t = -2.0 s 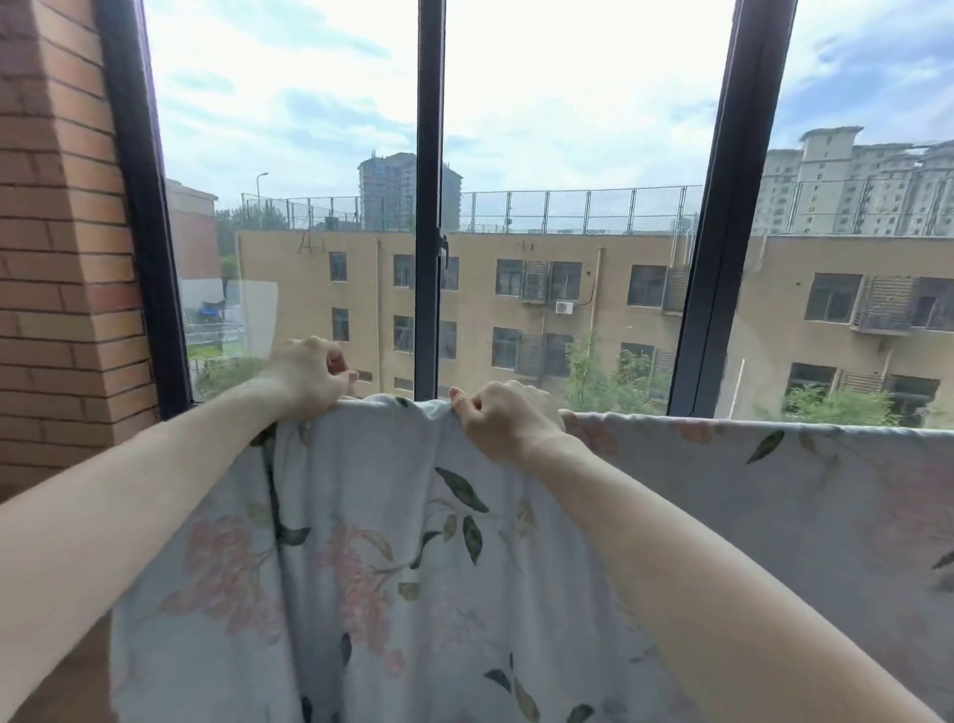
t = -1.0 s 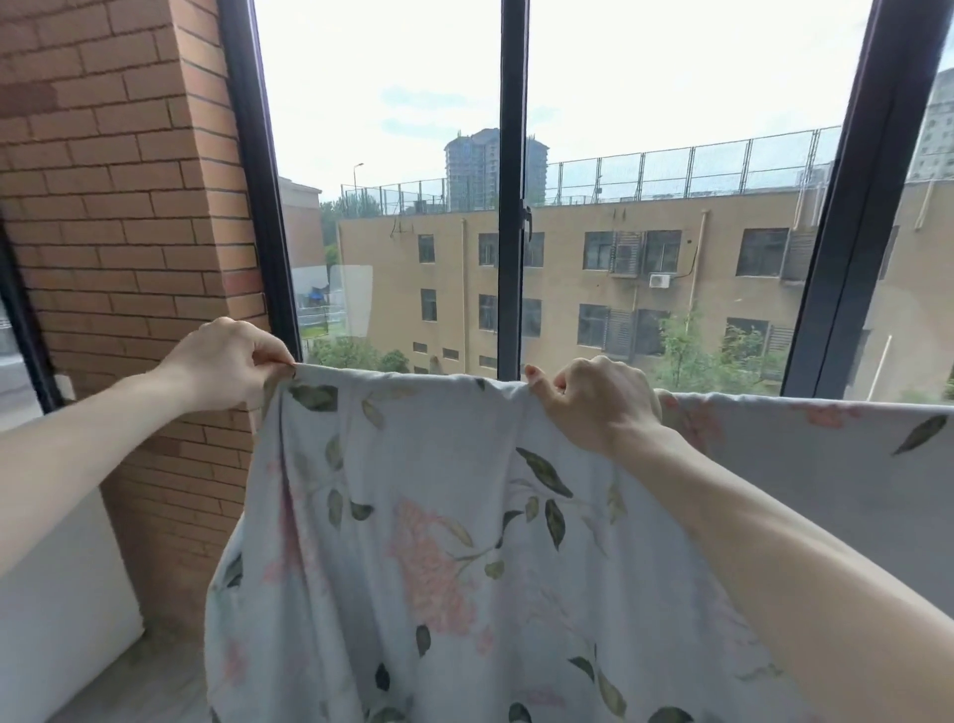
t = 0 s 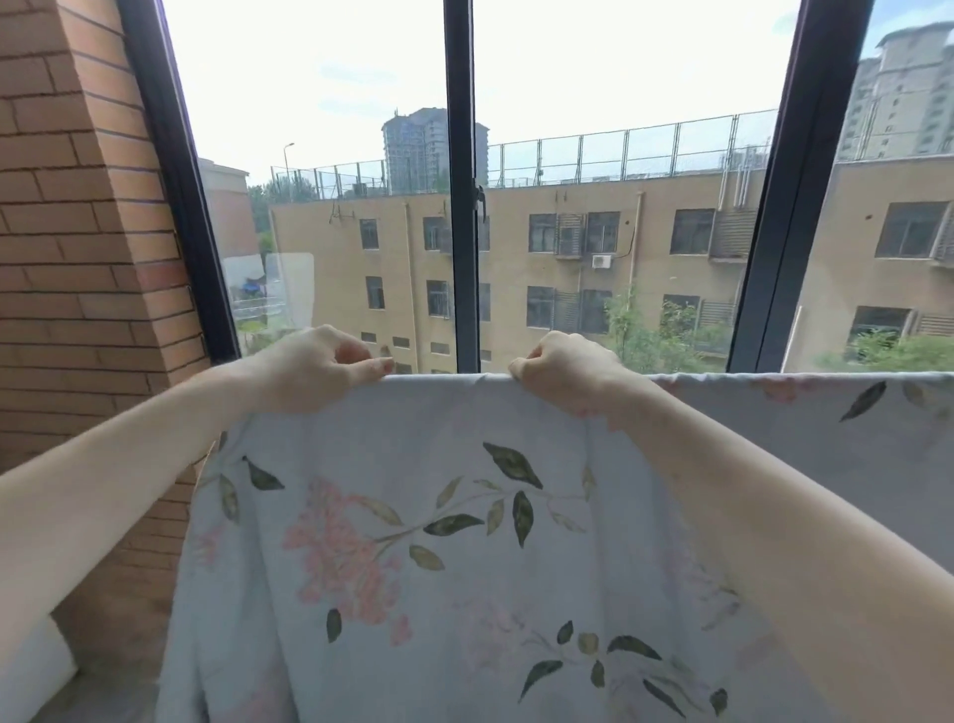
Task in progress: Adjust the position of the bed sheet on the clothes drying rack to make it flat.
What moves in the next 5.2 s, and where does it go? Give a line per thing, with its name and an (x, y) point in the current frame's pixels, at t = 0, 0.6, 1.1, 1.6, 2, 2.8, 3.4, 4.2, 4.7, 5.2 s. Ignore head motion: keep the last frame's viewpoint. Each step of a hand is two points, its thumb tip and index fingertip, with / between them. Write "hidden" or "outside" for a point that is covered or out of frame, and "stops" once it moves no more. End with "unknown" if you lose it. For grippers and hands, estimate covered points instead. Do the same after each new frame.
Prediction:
light blue floral bed sheet: (581, 552) (638, 568) (655, 568) (639, 555) (690, 552) outside outside outside outside outside
left hand: (389, 359)/(373, 392) (410, 360)/(356, 403) (408, 359)/(354, 402) (389, 352)/(345, 399) (423, 347)/(407, 377) outside outside outside outside outside
right hand: (522, 364)/(540, 391) (603, 334)/(596, 354) (642, 371)/(641, 376) (613, 361)/(624, 376) (746, 398)/(738, 369) outside outside outside outside outside

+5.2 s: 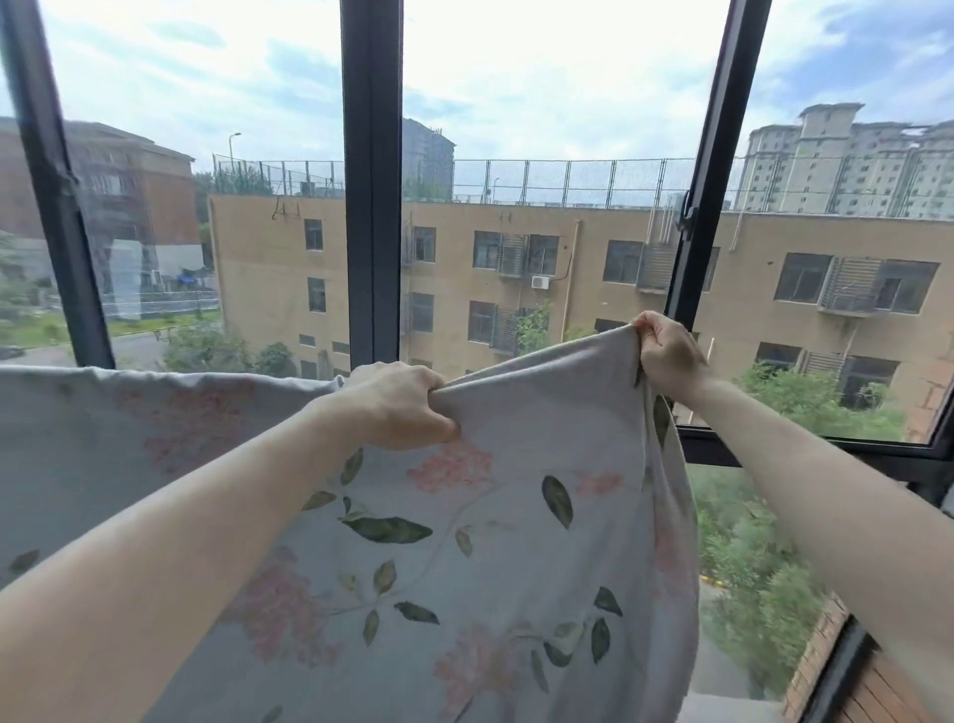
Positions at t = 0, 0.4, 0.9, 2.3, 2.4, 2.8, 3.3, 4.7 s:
light blue floral bed sheet: (358, 566) (333, 578) (327, 595) (130, 623) (105, 627) outside outside outside
left hand: (451, 426)/(438, 419) (465, 379)/(429, 402) (463, 371)/(443, 401) (128, 412)/(147, 362) (13, 439)/(38, 362) outside outside outside
right hand: (647, 331)/(629, 346) (575, 428)/(567, 425) (532, 368)/(562, 412) (333, 371)/(346, 410) (338, 370)/(350, 408) (69, 411)/(96, 370) outside outside

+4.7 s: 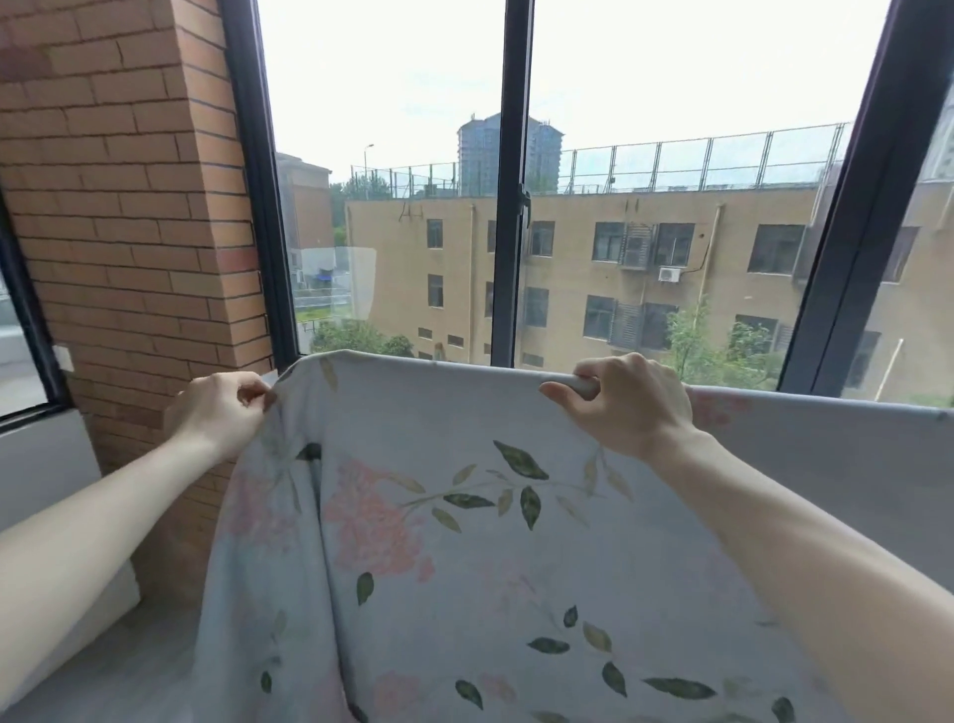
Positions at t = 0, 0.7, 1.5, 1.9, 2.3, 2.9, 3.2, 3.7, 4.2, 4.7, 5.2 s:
light blue floral bed sheet: (596, 566) (568, 550) (577, 571) (574, 570) (566, 572) (558, 585) (546, 577) (539, 557) (539, 563) (608, 579) (734, 591)
left hand: (265, 396)/(273, 400) (375, 304)/(370, 309) (382, 347)/(337, 386) (379, 356)/(364, 384) (386, 352)/(364, 383) (251, 425)/(258, 426) (217, 390)/(229, 401) (371, 291)/(378, 293) (367, 339)/(352, 381) (353, 343)/(335, 384) (606, 370)/(605, 356)
right hand: (547, 383)/(598, 406) (544, 381)/(605, 413) (556, 351)/(572, 395) (537, 366)/(563, 383) (479, 328)/(486, 356) (429, 360)/(466, 405) (429, 359)/(464, 402) (476, 355)/(492, 383) (500, 366)/(506, 385) (587, 378)/(607, 414) (793, 441)/(789, 400)

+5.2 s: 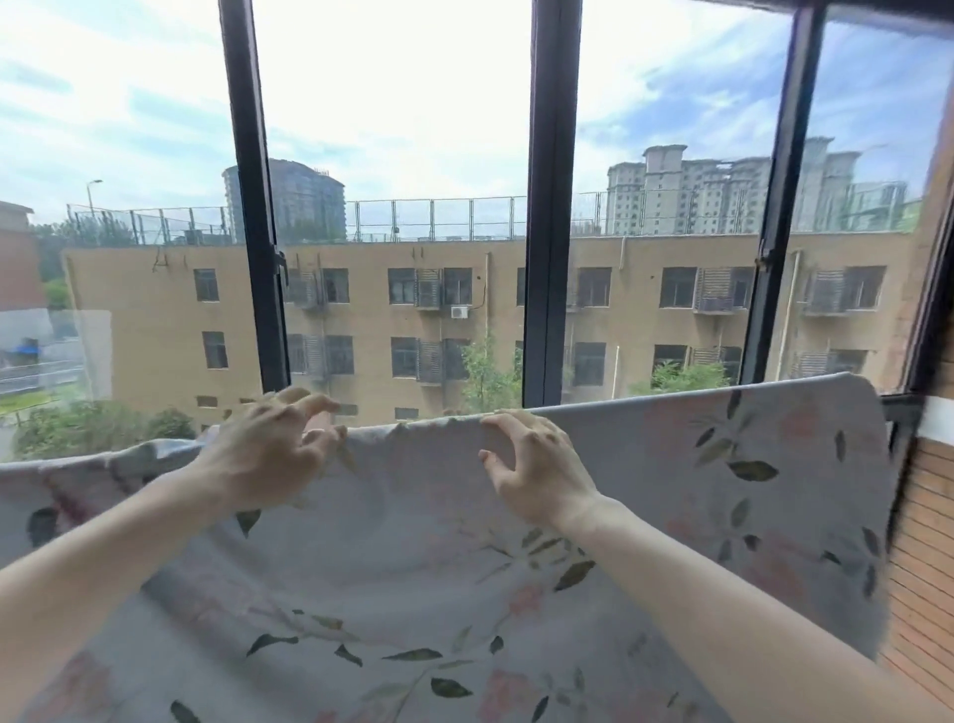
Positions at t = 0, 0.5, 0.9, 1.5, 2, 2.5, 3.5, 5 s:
light blue floral bed sheet: (462, 581) (519, 580) (519, 580) (519, 580) (777, 583) (904, 642) outside outside
left hand: (339, 422)/(343, 409) (705, 445)/(681, 411) (822, 471)/(796, 435) (836, 452)/(820, 429) (868, 479)/(838, 461) outside/(924, 487) outside outside
right hand: (485, 449)/(483, 418) (835, 488)/(818, 447) (943, 495)/(931, 459) (914, 438)/(921, 408) (872, 416)/(866, 426) outside outside outside

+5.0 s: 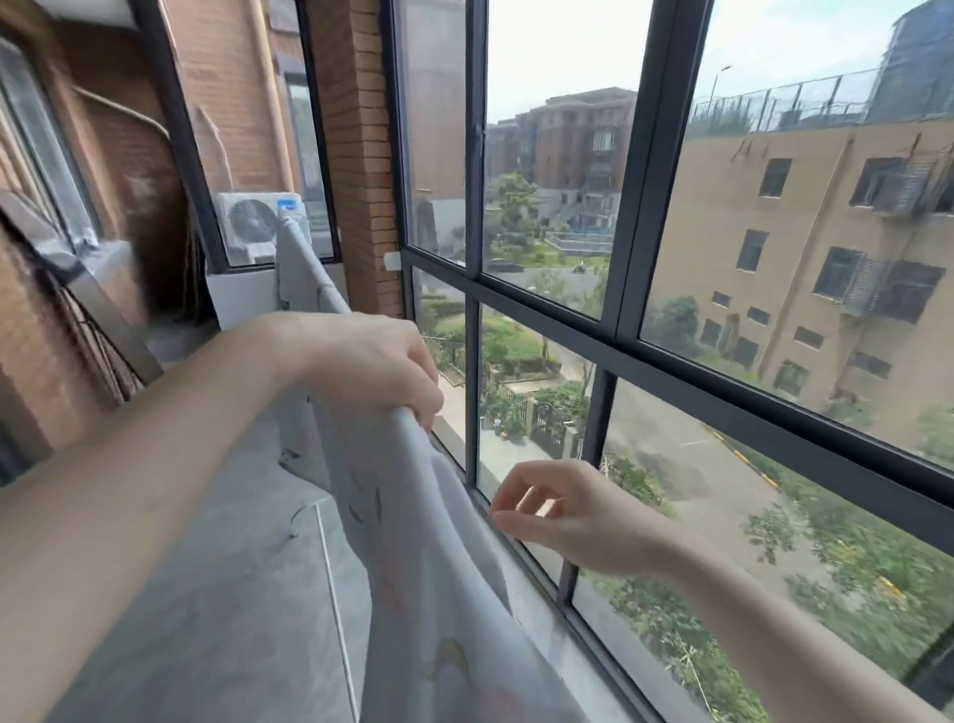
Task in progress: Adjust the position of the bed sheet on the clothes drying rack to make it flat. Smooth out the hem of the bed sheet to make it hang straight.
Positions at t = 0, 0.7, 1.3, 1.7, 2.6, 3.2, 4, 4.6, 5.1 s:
light blue floral bed sheet: (395, 522) (397, 639) (327, 520) (297, 532) (299, 563) (303, 603) (324, 581) (286, 548) (239, 611)
left hand: (430, 425)/(423, 436) (516, 531)/(523, 524) outside/(560, 695) outside outside outside outside outside outside
right hand: (497, 514)/(496, 515) (548, 540)/(534, 533) (576, 613)/(554, 588) (516, 655)/(500, 633) (501, 681)/(523, 643) (524, 667)/(505, 649) (523, 690)/(496, 682) (515, 658)/(481, 652) (482, 637)/(460, 639)

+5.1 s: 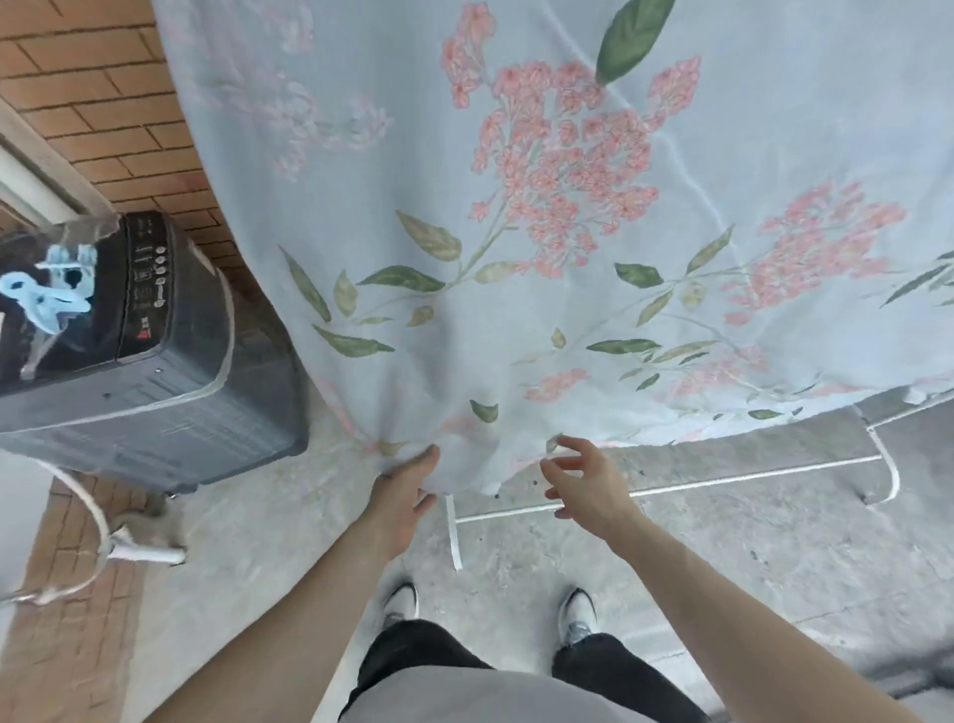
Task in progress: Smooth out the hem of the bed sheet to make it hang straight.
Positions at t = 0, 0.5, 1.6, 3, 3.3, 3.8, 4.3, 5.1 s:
light blue floral bed sheet: (611, 224) (578, 257) (566, 251) (574, 218) (574, 218) (574, 218) (574, 218) outside
left hand: (444, 450)/(439, 446) (450, 494)/(457, 472) (461, 548)/(462, 536) (717, 424)/(704, 406) (862, 394)/(840, 371) outside outside outside
right hand: (544, 462)/(555, 443) (537, 468)/(537, 503) (535, 502)/(527, 461) (791, 424)/(796, 393) (919, 399)/(925, 370) outside outside outside

